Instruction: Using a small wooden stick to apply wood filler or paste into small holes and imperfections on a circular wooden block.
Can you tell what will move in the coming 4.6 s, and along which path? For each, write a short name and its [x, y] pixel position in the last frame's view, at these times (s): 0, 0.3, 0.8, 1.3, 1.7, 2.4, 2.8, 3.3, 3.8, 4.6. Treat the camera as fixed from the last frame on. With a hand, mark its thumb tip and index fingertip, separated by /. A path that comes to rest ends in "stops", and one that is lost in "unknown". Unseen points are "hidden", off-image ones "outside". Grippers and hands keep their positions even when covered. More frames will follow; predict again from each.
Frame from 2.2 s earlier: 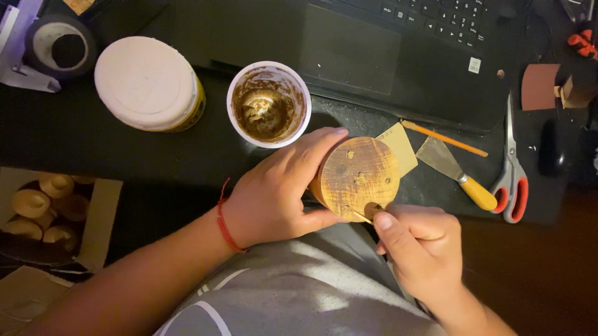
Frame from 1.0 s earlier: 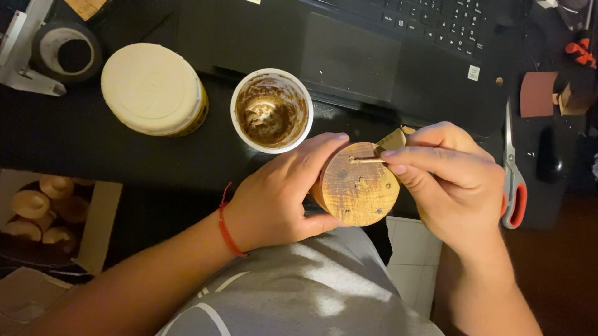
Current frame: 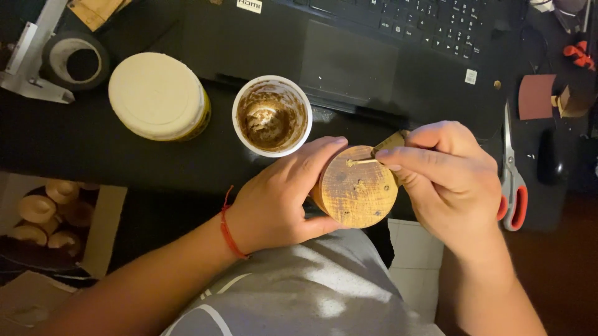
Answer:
small wooden stick: [368, 161] [368, 162] [370, 157] [385, 180] [382, 195] [375, 195] [376, 214] [363, 218] [375, 215] [374, 211]
right hand: [388, 160]/[384, 155] [388, 159]/[381, 157] [392, 156]/[383, 152] [412, 177]/[402, 175] [402, 201]/[394, 195] [392, 206]/[386, 194] [393, 221]/[385, 215] [383, 234]/[375, 219] [402, 223]/[389, 214] [401, 211]/[386, 211]

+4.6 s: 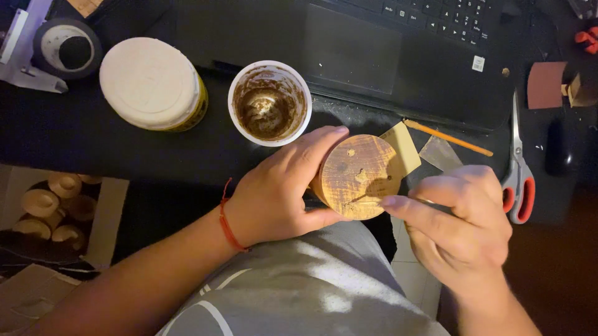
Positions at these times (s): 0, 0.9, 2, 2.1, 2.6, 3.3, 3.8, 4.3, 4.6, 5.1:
small wooden stick: [376, 202] [389, 197] [373, 200] [372, 199] [371, 206] [377, 182] [412, 181] [408, 182] [425, 191] [416, 182]
right hand: [403, 202]/[388, 202] [409, 191]/[398, 194] [396, 195]/[383, 199] [398, 192]/[382, 196] [396, 204]/[384, 203] [395, 190]/[391, 184] [428, 186]/[424, 180] [428, 186]/[423, 189] [449, 187]/[448, 196] [457, 180]/[429, 183]

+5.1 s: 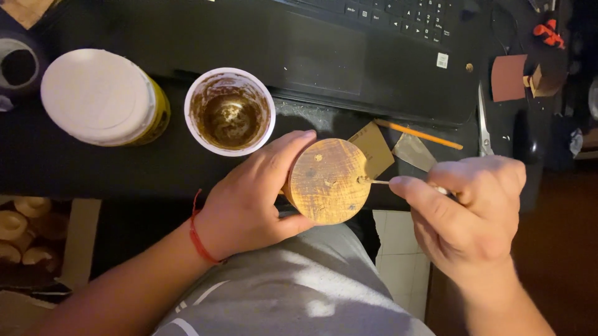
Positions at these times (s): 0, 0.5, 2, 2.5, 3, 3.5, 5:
small wooden stick: [385, 183] [381, 179] [384, 169] [383, 162] [390, 183] [387, 179] [379, 189]
right hand: [423, 179]/[397, 182] [418, 170]/[392, 176] [398, 159]/[408, 150] [396, 153]/[400, 133] [422, 184]/[446, 163] [399, 178]/[414, 163] [380, 192]/[383, 188]

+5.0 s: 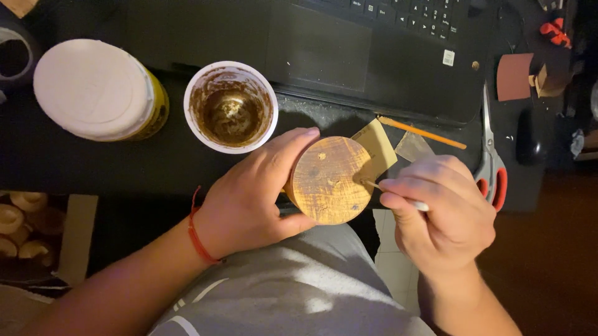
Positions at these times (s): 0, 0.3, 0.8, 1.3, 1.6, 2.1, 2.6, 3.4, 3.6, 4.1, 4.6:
small wooden stick: [383, 189] [385, 189] [391, 192] [388, 187] [390, 188] [386, 186] [392, 192] [388, 184] [387, 186] [406, 182] [395, 184]
right hand: [384, 192]/[387, 188] [381, 187]/[386, 187] [406, 188]/[431, 218] [397, 181]/[421, 212] [402, 186]/[425, 212] [394, 182]/[425, 212] [401, 191]/[425, 216] [398, 182]/[416, 201] [393, 182]/[412, 203] [418, 178]/[434, 200] [404, 177]/[420, 201]

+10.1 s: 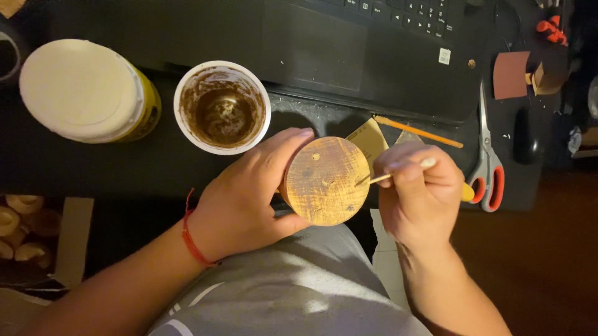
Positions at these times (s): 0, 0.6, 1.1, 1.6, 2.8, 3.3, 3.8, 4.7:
small wooden stick: [389, 175] [379, 167] [377, 165] [376, 171] [379, 180] [380, 188] [377, 191] [382, 190]
right hand: [401, 160]/[392, 175] [388, 156]/[380, 162] [386, 153]/[374, 154] [384, 149]/[392, 174] [387, 159]/[396, 200] [389, 185]/[383, 195] [383, 192]/[382, 189] [393, 194]/[392, 188]

